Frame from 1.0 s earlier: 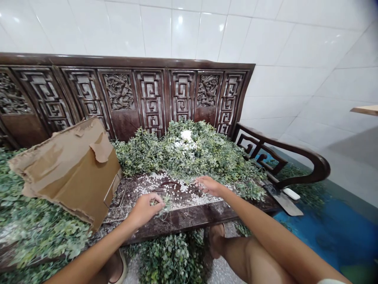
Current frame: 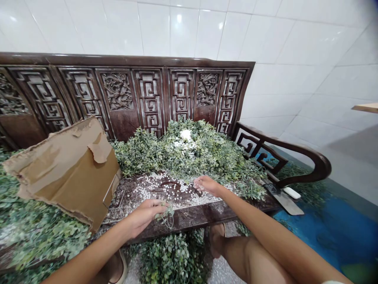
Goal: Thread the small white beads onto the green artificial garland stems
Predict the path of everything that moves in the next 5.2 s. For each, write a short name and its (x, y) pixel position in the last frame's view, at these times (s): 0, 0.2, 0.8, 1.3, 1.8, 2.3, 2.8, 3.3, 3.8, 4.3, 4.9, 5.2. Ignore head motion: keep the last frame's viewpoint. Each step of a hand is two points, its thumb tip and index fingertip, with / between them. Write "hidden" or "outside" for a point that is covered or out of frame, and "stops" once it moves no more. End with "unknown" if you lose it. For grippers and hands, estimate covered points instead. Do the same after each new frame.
green artificial leaf sprig: (166, 213) (165, 212) (168, 206) (170, 204) (171, 206) (170, 211) (170, 213) (171, 218) (171, 221) (169, 205) (170, 197) (171, 200)
left hand: (168, 209)/(168, 212) (168, 200)/(162, 212) (171, 198)/(172, 201) (172, 195)/(171, 200) (171, 195)/(173, 201) (172, 197)/(171, 208) (172, 199)/(171, 209) (176, 202)/(173, 213) (178, 206)/(174, 217) (169, 198)/(173, 196) (168, 196)/(163, 197) (169, 197)/(170, 196)
right hand: (192, 181)/(196, 183) (192, 182)/(196, 184) (184, 184)/(187, 187) (174, 189)/(175, 193) (172, 191)/(172, 196) (173, 193)/(175, 199) (173, 196)/(174, 200) (176, 201)/(178, 203) (177, 207)/(178, 206) (175, 193)/(174, 192) (177, 186)/(175, 187) (175, 190)/(177, 193)

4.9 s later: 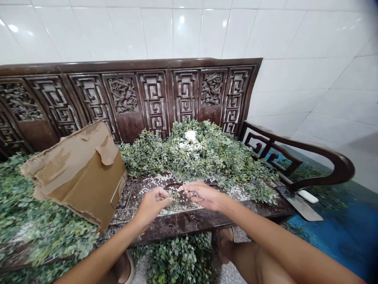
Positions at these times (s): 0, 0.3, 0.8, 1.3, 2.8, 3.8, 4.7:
green artificial leaf sprig: (175, 200) (176, 202) (177, 209) (177, 212) (177, 212) (177, 213) (170, 196)
left hand: (174, 198)/(169, 199) (174, 199)/(175, 198) (178, 196)/(175, 208) (176, 196)/(176, 207) (175, 197)/(175, 207) (177, 199)/(177, 209) (178, 197)/(172, 195)
right hand: (182, 189)/(181, 190) (181, 192)/(183, 196) (175, 192)/(176, 196) (174, 192)/(176, 196) (175, 194)/(176, 195) (175, 197)/(175, 199) (179, 190)/(180, 196)

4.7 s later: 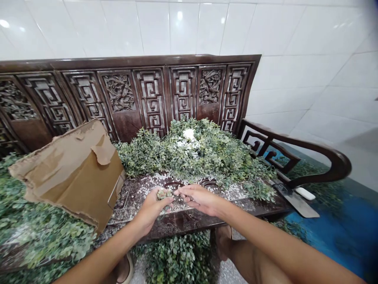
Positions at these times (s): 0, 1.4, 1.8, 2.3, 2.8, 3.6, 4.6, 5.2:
green artificial leaf sprig: (168, 196) (172, 206) (173, 209) (173, 210) (174, 212) (175, 212) hidden hidden
left hand: (175, 196)/(169, 195) (178, 200)/(174, 213) (178, 202)/(176, 215) (180, 203)/(177, 217) (182, 206)/(180, 219) (182, 204)/(182, 216) (183, 243)/(184, 242) (171, 210)/(176, 206)
right hand: (176, 190)/(177, 195) (180, 201)/(179, 200) (182, 203)/(181, 201) (181, 206)/(181, 205) (181, 207)/(182, 208) (180, 204)/(181, 204) (195, 183)/(196, 183) (193, 189)/(191, 192)

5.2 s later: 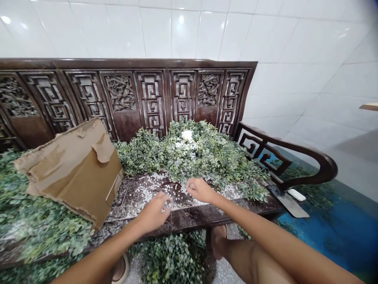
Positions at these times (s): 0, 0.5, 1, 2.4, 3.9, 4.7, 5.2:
green artificial leaf sprig: hidden hidden hidden (163, 195) (168, 188) stops
left hand: (168, 207)/(173, 204) (167, 213)/(168, 213) (160, 210)/(160, 213) (159, 179)/(161, 182) (168, 186)/(168, 195) stops
right hand: (190, 188)/(187, 191) (201, 194)/(199, 197) (211, 200)/(211, 202) (178, 183)/(182, 190) (171, 182)/(171, 185) (171, 184)/(168, 187) (171, 181)/(167, 183)

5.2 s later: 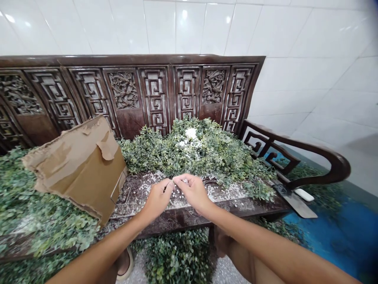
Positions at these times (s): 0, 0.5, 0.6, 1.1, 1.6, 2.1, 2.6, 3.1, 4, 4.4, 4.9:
green artificial leaf sprig: (171, 186) (169, 189) (169, 190) (165, 201) (159, 201) (169, 189) (168, 187) (170, 188) (169, 194) stops
left hand: (172, 183)/(173, 193) (170, 182)/(170, 191) (170, 182)/(170, 191) (170, 179)/(170, 188) (152, 165)/(150, 174) (170, 193)/(171, 189) (171, 183)/(172, 190) (176, 185)/(175, 191) (176, 190)/(179, 198) (173, 190)/(175, 199) (173, 192)/(176, 199)
right hand: (176, 179)/(172, 181) (174, 179)/(171, 181) (175, 179)/(171, 182) (175, 177)/(170, 179) (162, 209)/(169, 206) (173, 193)/(185, 197) (184, 177)/(183, 183) (182, 180)/(182, 184) (176, 187)/(174, 188) stops

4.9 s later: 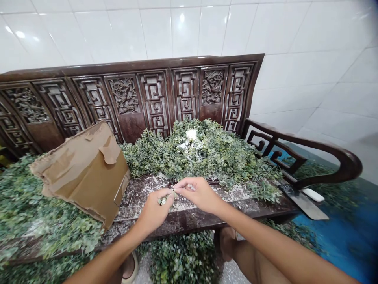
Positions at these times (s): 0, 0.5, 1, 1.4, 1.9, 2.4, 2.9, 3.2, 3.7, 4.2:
handful of small white beads: (190, 187) (189, 189) (190, 190) (186, 195) (185, 196) (187, 192) (187, 194) stops
left hand: (173, 194)/(177, 202) (174, 192)/(180, 196) (173, 192)/(176, 201) (172, 192)/(173, 203) (175, 194)/(172, 206) (178, 195)/(173, 202) (171, 194)/(169, 203) (171, 195)/(167, 204) stops
right hand: (176, 190)/(173, 190) (177, 190)/(172, 191) (176, 191)/(171, 193) (177, 192)/(169, 197) (176, 195)/(169, 198) (176, 192)/(169, 194) (176, 193)/(169, 194) (175, 193)/(167, 194) stops

